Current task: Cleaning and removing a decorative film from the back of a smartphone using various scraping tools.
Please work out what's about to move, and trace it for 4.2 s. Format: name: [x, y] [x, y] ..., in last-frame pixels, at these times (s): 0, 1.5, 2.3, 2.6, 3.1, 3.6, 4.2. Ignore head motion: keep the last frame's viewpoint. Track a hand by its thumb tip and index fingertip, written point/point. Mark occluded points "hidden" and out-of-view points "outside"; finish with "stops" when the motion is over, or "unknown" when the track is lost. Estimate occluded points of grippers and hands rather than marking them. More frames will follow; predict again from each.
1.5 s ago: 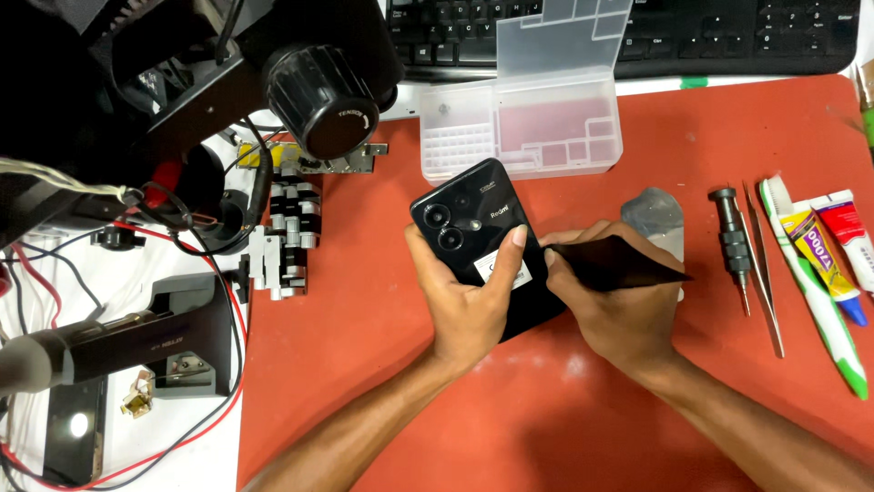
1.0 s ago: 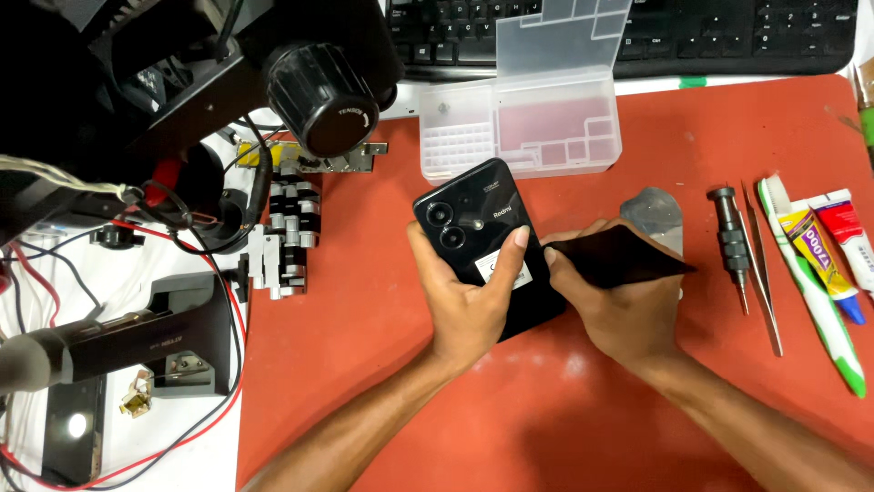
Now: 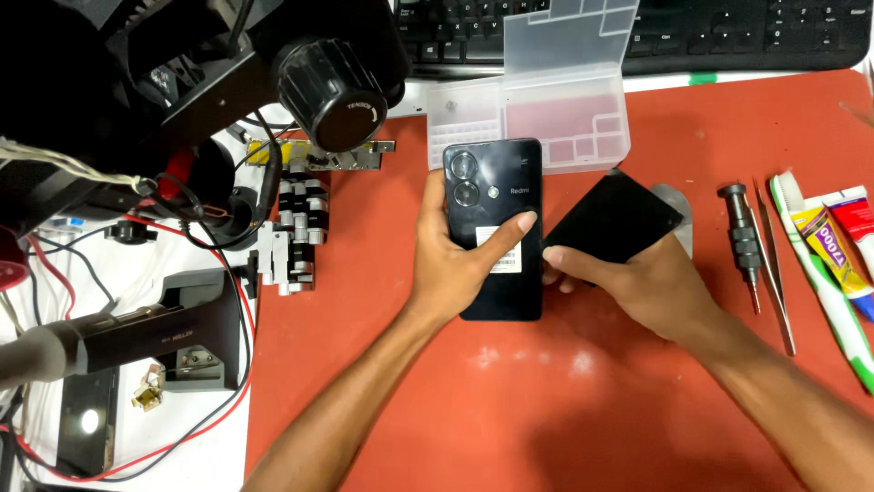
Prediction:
black Redmi smartphone: [496, 230] [500, 246] [493, 235] [500, 245] [515, 255] [518, 267] [521, 276]
thin black plastic card: [612, 227] [603, 246] [601, 239] [601, 259] [606, 288] [605, 291] [605, 313]
left hand: [530, 219]/[485, 182] [528, 219]/[491, 187] [522, 210]/[485, 182] [532, 219]/[497, 180] [552, 235]/[518, 186] [547, 240]/[515, 185] [553, 257]/[566, 206]
right hand: [546, 256]/[550, 271] [541, 273]/[553, 295] [540, 265]/[549, 284] [609, 209]/[593, 204] [565, 289]/[562, 280] [560, 297]/[567, 268] [560, 308]/[564, 287]

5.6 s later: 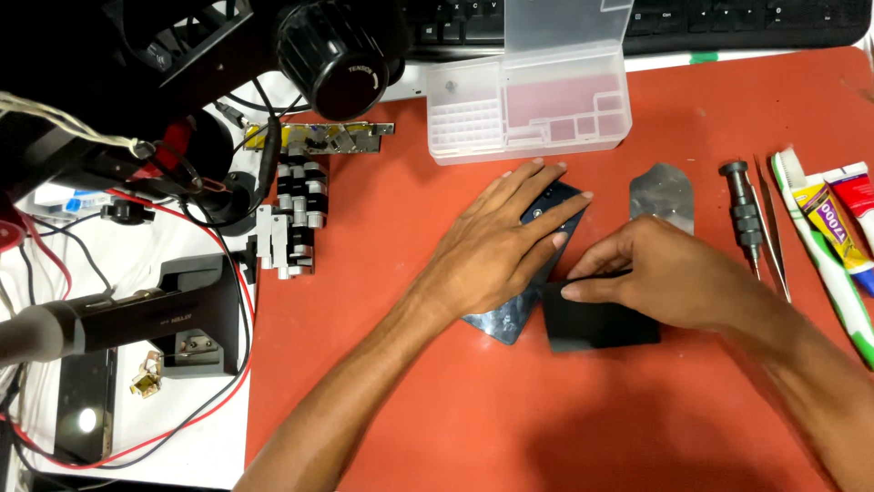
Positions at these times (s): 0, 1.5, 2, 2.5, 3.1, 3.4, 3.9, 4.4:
right hand: [567, 292]/[562, 297] [555, 284]/[549, 294] [556, 282]/[550, 294] [555, 280]/[558, 295] [548, 283]/[559, 302] [549, 287]/[556, 304] [547, 275]/[567, 303] [544, 282]/[560, 303]

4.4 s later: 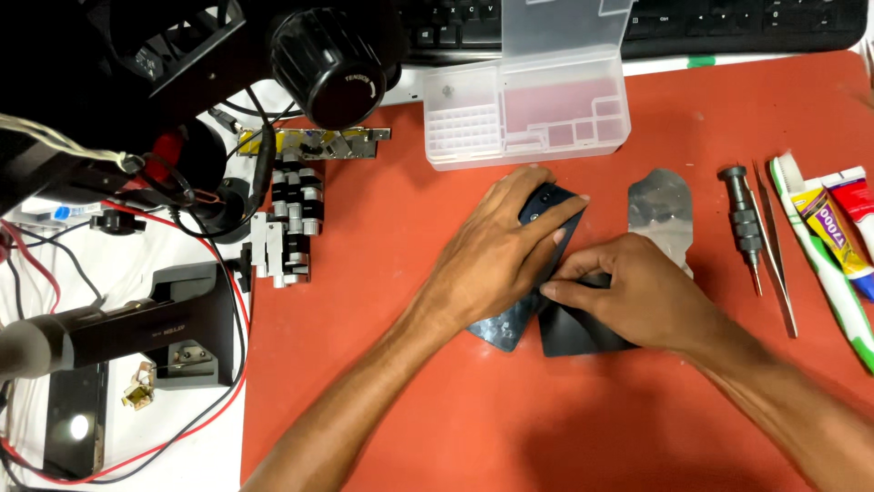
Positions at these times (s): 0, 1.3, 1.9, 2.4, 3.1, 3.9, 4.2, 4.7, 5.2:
black Redmi smartphone: [523, 267] [528, 263] [518, 262] [489, 237] [491, 235] [499, 251] stops
thin black plastic card: [595, 316] [638, 313] [630, 259] [595, 274] [597, 273] [603, 277] [604, 287] [603, 289] [600, 295]
left hand: [552, 233]/[582, 201] [572, 268]/[537, 170] [556, 267]/[507, 151] [539, 222]/[461, 124] [530, 209]/[488, 169] [541, 223]/[504, 157] [548, 226]/[504, 163] [542, 225]/[504, 165] [548, 235]/[509, 161]
right hand: [545, 288]/[561, 310] [602, 303]/[607, 308] [609, 242]/[598, 227] [553, 271]/[555, 265] [546, 267]/[544, 242] [555, 264]/[555, 272] [552, 273]/[565, 297] [555, 278]/[570, 295] [546, 285]/[570, 302]

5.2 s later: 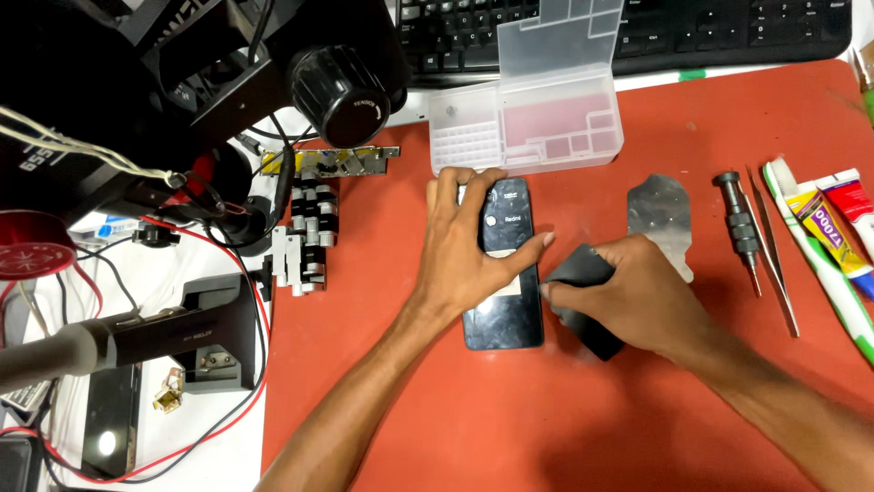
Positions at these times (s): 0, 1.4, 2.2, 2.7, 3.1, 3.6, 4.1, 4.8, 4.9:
black Redmi smartphone: [498, 262] [496, 268] [502, 269] [506, 273] stops
left hand: [544, 245]/[505, 177] [541, 246]/[498, 176] [546, 240]/[513, 186] [549, 245]/[521, 189] [554, 247]/[522, 193] [550, 249]/[516, 197] stops
right hand: [545, 292]/[568, 308] [551, 280]/[565, 301] [544, 296]/[562, 319] [546, 303]/[565, 319] [544, 312]/[552, 323] [548, 312]/[556, 330] [551, 318]/[560, 332] [550, 323]/[561, 339] [548, 326]/[561, 340]

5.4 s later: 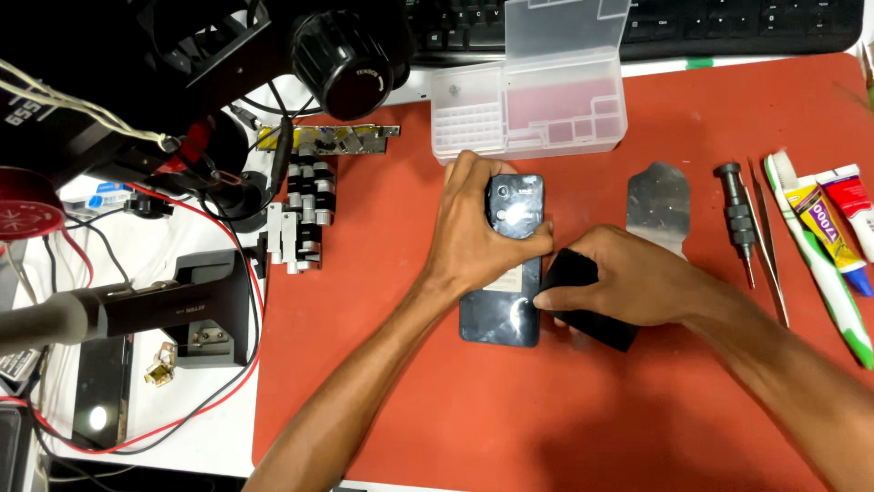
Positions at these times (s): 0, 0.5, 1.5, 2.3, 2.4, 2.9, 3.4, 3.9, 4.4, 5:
left hand: [549, 231]/[515, 181] [548, 233]/[518, 182] [545, 223]/[511, 176] [561, 216]/[520, 173] stops
right hand: [545, 308]/[556, 322] [542, 308]/[552, 325] [545, 307]/[553, 322] [550, 299]/[564, 306] [553, 296]/[569, 306] [560, 298]/[581, 306] [548, 304]/[573, 312] [550, 302]/[566, 308] [550, 305]/[573, 314] [549, 309]/[573, 318]

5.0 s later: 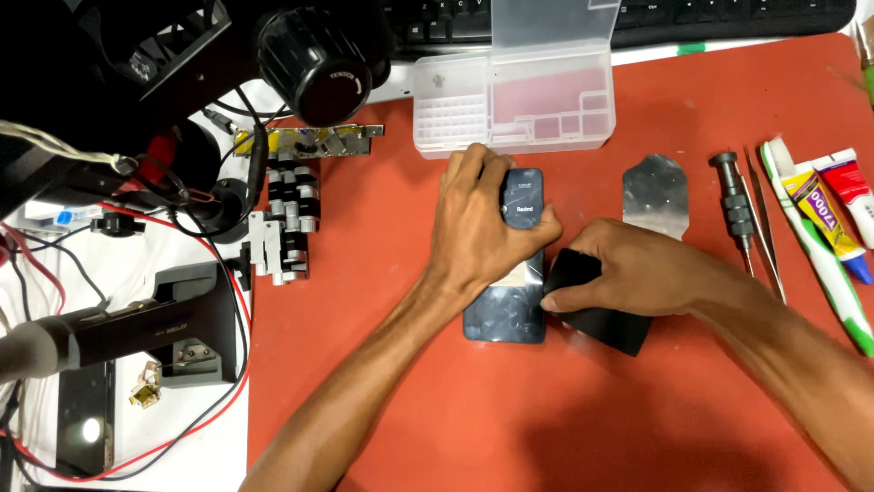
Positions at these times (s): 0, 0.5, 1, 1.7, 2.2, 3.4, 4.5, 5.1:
left hand: [548, 215]/[515, 178] [548, 215]/[515, 177] [543, 212]/[512, 177] [527, 205]/[494, 174] [537, 209]/[505, 173] [539, 205]/[506, 172] [541, 204]/[507, 172] [546, 199]/[514, 165]
right hand: [546, 310]/[571, 318] [549, 311]/[560, 325] [543, 312]/[543, 325] [538, 306]/[551, 323] [538, 306]/[550, 320] [543, 310]/[542, 323] [546, 305]/[548, 321] [560, 296]/[567, 297]

